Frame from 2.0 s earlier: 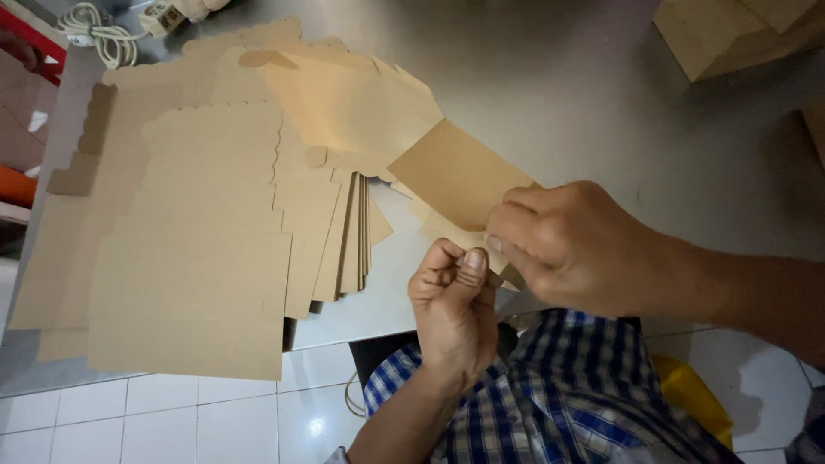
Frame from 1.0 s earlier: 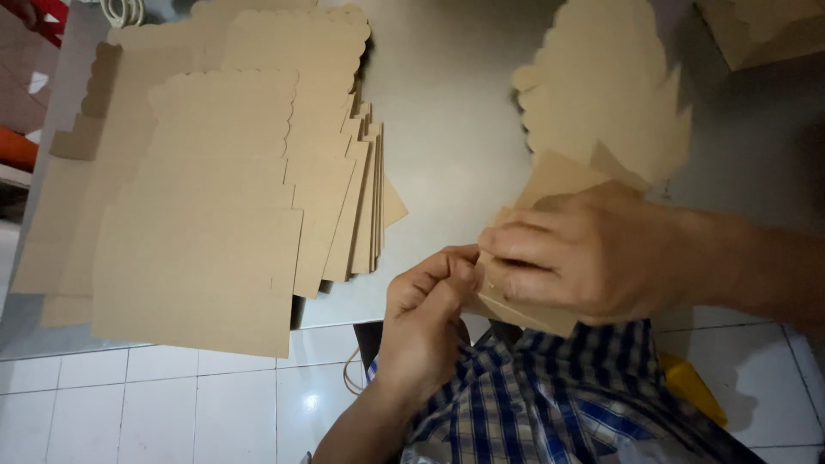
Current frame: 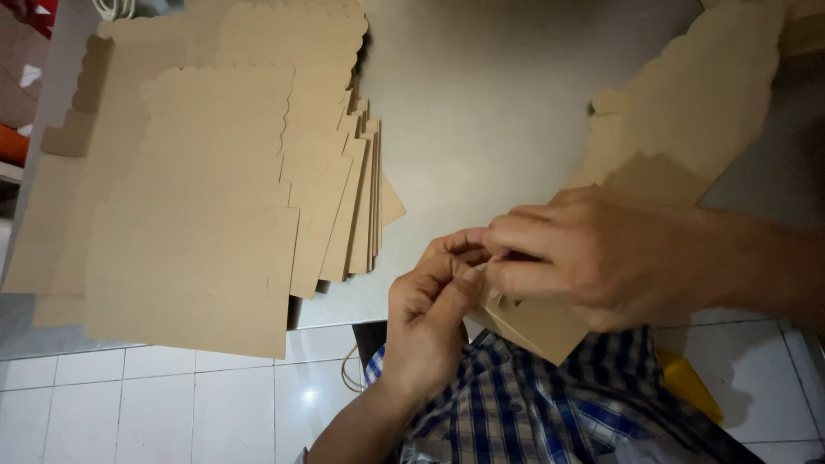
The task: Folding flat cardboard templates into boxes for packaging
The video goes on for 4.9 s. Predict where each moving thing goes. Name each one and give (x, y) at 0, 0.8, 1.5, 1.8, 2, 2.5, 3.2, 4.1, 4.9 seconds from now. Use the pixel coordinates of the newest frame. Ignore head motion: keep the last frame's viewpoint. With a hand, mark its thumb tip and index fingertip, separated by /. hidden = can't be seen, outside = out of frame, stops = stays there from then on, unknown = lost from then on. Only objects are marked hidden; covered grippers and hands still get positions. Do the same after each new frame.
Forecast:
brown cardboard box template with scalloped lid: (632, 180) (590, 201) (567, 197) (516, 137) (442, 126) (485, 195) (463, 186) (440, 196) (434, 193)
left hand: (475, 267)/(484, 298) (459, 267)/(467, 288) (479, 259)/(489, 289) (507, 255)/(516, 252) (556, 265)/(547, 272) (301, 161)/(413, 187) (412, 170)/(389, 197) (479, 214)/(475, 189) (466, 214)/(455, 192)
right hand: (554, 258)/(517, 281) (498, 285)/(500, 285) (541, 291)/(533, 261) (580, 246)/(596, 131) (540, 248)/(529, 149) (559, 228)/(541, 213) (539, 255)/(553, 179) (541, 215)/(553, 178) (518, 194)/(527, 174)

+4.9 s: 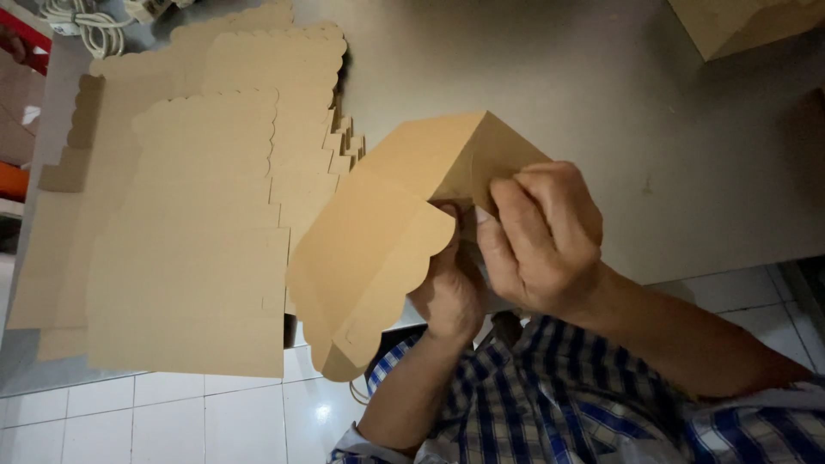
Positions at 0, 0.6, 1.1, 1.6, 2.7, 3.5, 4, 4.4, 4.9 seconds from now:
brown cardboard box template with scalloped lid: (412, 206) (402, 225) (393, 230) (383, 230) (381, 225) (386, 178) (442, 158) (467, 145) (461, 176)
left hand: (448, 224)/(438, 202) (428, 243)/(436, 221) (416, 240)/(430, 214) (416, 244)/(410, 235) (413, 235)/(420, 216) (417, 222)/(415, 211) (352, 234)/(351, 266) (341, 202)/(354, 204) (485, 253)/(456, 170)
right hand: (487, 204)/(494, 184) (476, 207)/(466, 199) (465, 215)/(456, 205) (455, 215)/(454, 209) (459, 226)/(452, 226) (435, 246)/(417, 227) (599, 115)/(559, 80) (553, 237)/(527, 141) (575, 188)/(526, 138)

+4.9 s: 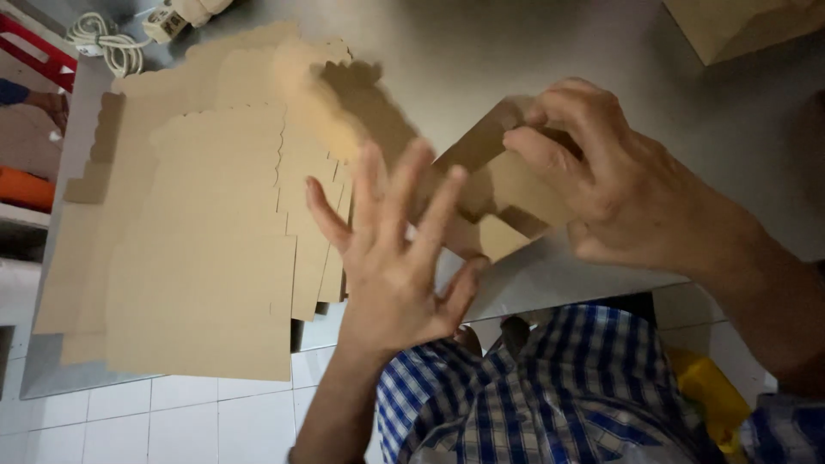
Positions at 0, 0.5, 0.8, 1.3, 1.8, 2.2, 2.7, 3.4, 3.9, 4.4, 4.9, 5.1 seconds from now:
brown cardboard box template with scalloped lid: (458, 180) (472, 176) (472, 191) (437, 195) (434, 210) (452, 189) (465, 174) (442, 209) (436, 218) (438, 222) stops
left hand: (481, 255)/(451, 174) (448, 239)/(436, 252) (455, 252)/(447, 266) (389, 286)/(378, 285) (317, 248)/(328, 221) (378, 231)/(361, 214) (469, 210)/(445, 173) (508, 260)/(513, 249) (504, 254)/(499, 258) (509, 247)/(506, 259) (515, 248)/(515, 252) (512, 244)/(504, 252)
right hand: (570, 192)/(518, 143) (593, 155)/(549, 141) (569, 157)/(545, 163) (542, 243)/(505, 242) (548, 222)/(560, 198) (544, 199)/(560, 183) (557, 170)/(581, 148) (527, 210)/(518, 143) (504, 247)/(530, 160) (532, 238)/(543, 230) (542, 233)/(541, 240) (539, 231)/(540, 238)

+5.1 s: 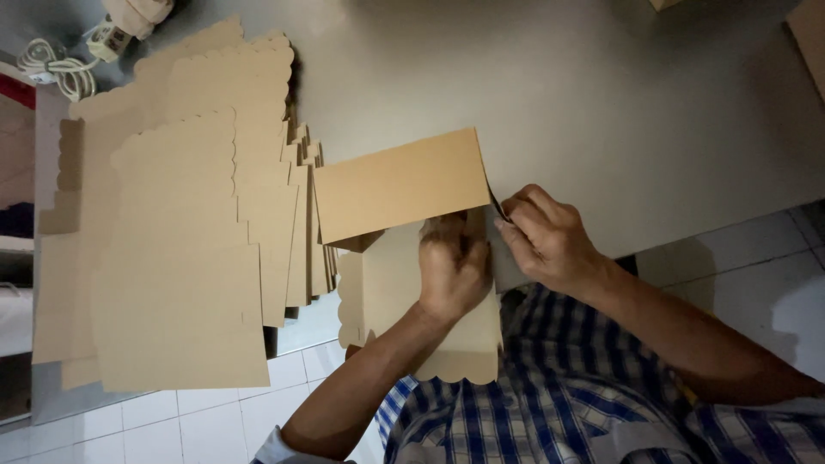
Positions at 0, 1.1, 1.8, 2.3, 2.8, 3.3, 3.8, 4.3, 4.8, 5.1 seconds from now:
brown cardboard box template with scalloped lid: (402, 222) (414, 212) (414, 194) (419, 199) (417, 200) (408, 212) (408, 216) (405, 226) (404, 230) (396, 234)
left hand: (479, 230)/(472, 240) (461, 243)/(463, 234) (470, 223)/(470, 231) (477, 229)/(478, 232) (481, 236)/(481, 236) (463, 243)/(469, 245) (461, 268)/(447, 294) (449, 287)/(457, 269) (486, 284)/(487, 299) (473, 303)/(469, 317)
right hand: (503, 216)/(504, 223) (484, 225)/(475, 220) (485, 209)/(477, 207) (485, 214)/(468, 220) (482, 212)/(469, 227) (467, 224)/(467, 242) (477, 241)/(506, 268) (456, 270)/(479, 283) (441, 269)/(475, 284) (437, 283)/(480, 298)

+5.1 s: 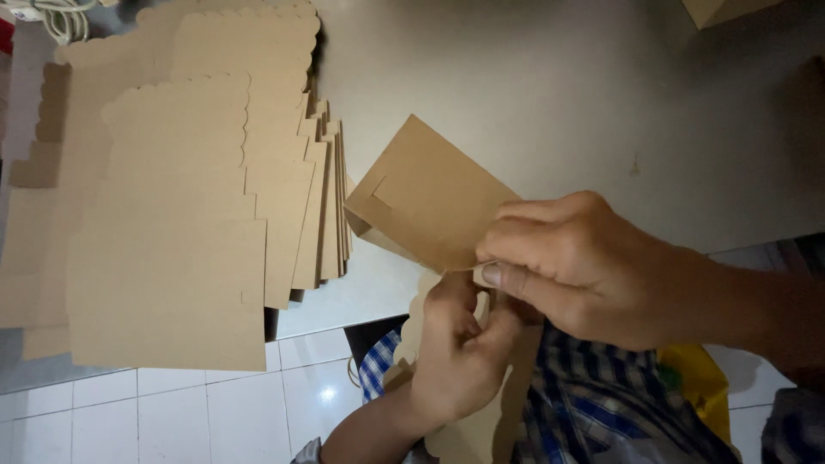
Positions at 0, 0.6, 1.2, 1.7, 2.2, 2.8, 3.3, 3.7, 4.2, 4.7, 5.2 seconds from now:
brown cardboard box template with scalloped lid: (438, 219) (421, 232) (422, 232) (427, 234) (421, 230) (424, 234) (433, 225) (440, 228) (423, 232) (423, 233) (416, 237)
left hand: (509, 298)/(505, 312) (475, 303)/(461, 332) (470, 311)/(467, 326) (473, 312)/(473, 320) (459, 319)/(465, 325) (470, 320)/(481, 318) (478, 298)/(483, 315) (479, 297)/(483, 315) (467, 295)/(472, 310) (477, 289)/(459, 315) (464, 290)/(468, 291)
right hand: (484, 273)/(527, 293) (484, 287)/(519, 310) (477, 288)/(529, 320) (496, 285)/(519, 315) (471, 291)/(515, 298) (478, 312)/(497, 301) (515, 279)/(523, 302) (533, 284)/(542, 301) (517, 266)/(530, 295) (537, 275)/(530, 288) (512, 269)/(519, 290)

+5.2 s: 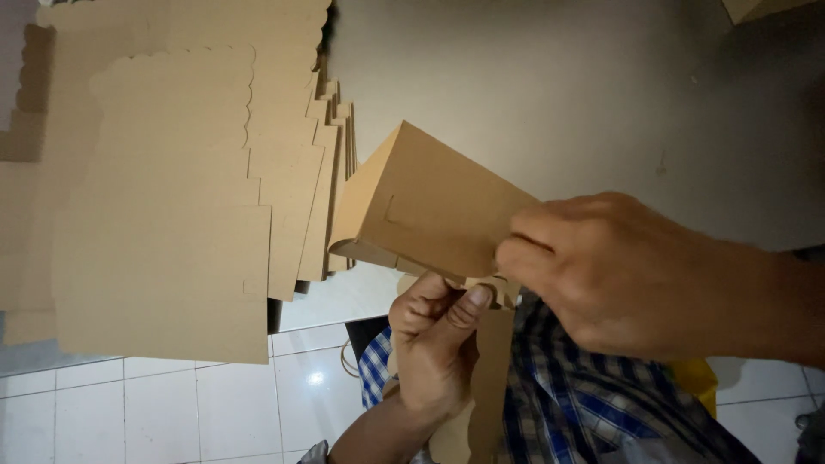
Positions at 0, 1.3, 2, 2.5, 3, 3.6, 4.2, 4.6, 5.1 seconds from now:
brown cardboard box template with scalloped lid: (436, 229) (419, 229) (412, 236) (408, 246) (413, 247) (400, 242) (388, 233) (388, 222) (400, 199)
left hand: (487, 288)/(490, 289) (452, 298)/(459, 283) (464, 284)/(471, 291) (461, 294)/(469, 291) (464, 293)/(474, 290) (450, 288)/(464, 263) (445, 265)/(446, 264) (440, 258)/(439, 252) (456, 226)/(448, 215)
right hand: (535, 267)/(544, 289) (486, 259)/(497, 281) (479, 269)/(478, 271) (491, 277)/(493, 284) (493, 275)/(505, 291) (489, 276)/(487, 271) (470, 279)/(460, 266) (469, 283)/(453, 257) (489, 273)/(451, 254)

